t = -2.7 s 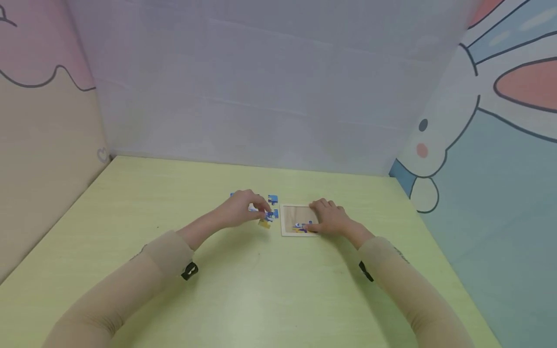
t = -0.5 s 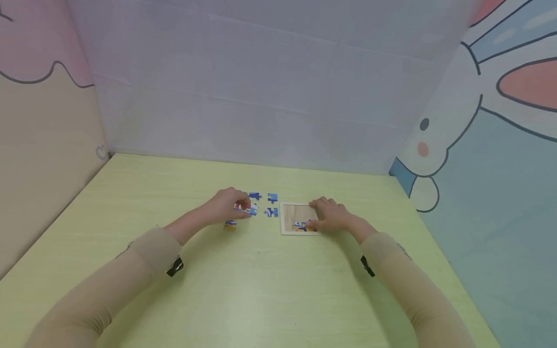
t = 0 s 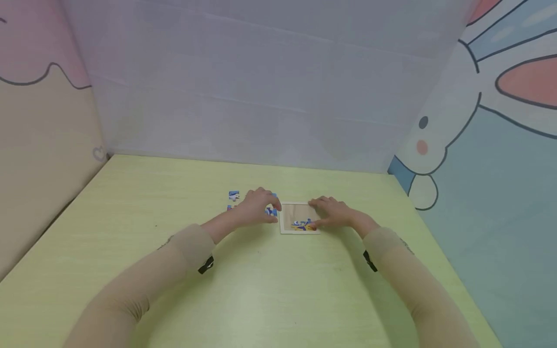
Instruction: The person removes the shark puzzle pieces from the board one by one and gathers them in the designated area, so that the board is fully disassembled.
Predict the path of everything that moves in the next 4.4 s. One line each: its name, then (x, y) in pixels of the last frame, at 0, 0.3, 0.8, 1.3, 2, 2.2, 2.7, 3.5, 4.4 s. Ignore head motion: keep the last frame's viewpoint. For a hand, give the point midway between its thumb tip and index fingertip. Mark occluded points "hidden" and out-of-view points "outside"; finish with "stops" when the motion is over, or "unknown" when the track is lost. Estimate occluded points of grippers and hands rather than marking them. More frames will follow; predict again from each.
blue, white and yellow edge puzzle piece: (299, 225) (299, 225) (299, 225) (300, 227) (300, 226) (301, 227) (301, 227) (287, 219) (257, 228)
left hand: (277, 216) (288, 221) (292, 225) (294, 226) (293, 227) (294, 227) (295, 225) (281, 217) (252, 227)

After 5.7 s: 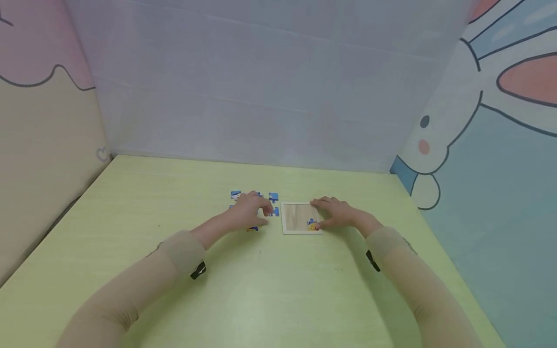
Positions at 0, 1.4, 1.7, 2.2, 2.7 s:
left hand: (268, 220) (304, 226) (305, 226) stops

